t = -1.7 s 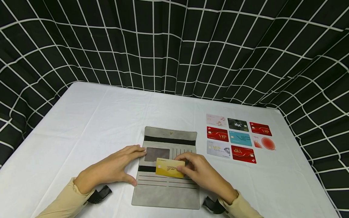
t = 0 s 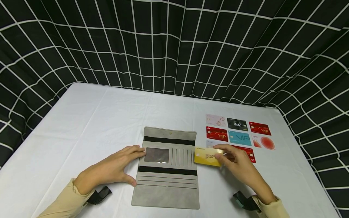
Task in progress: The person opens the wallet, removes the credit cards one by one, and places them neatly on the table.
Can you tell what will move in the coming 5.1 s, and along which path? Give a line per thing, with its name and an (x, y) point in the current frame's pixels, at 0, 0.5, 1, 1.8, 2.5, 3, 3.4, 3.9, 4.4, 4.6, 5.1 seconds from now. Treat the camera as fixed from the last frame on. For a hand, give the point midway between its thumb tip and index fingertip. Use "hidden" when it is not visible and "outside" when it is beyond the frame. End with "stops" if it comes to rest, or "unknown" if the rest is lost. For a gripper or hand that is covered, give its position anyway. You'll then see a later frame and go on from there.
yellow VIP card: (209, 157) (222, 153) (232, 152) (250, 153) (262, 153) (269, 155) (271, 158) (269, 159) stops
right hand: (218, 153) (231, 149) (241, 148) (259, 146) (272, 147) (279, 149) (282, 152) (282, 153) (281, 153) stops

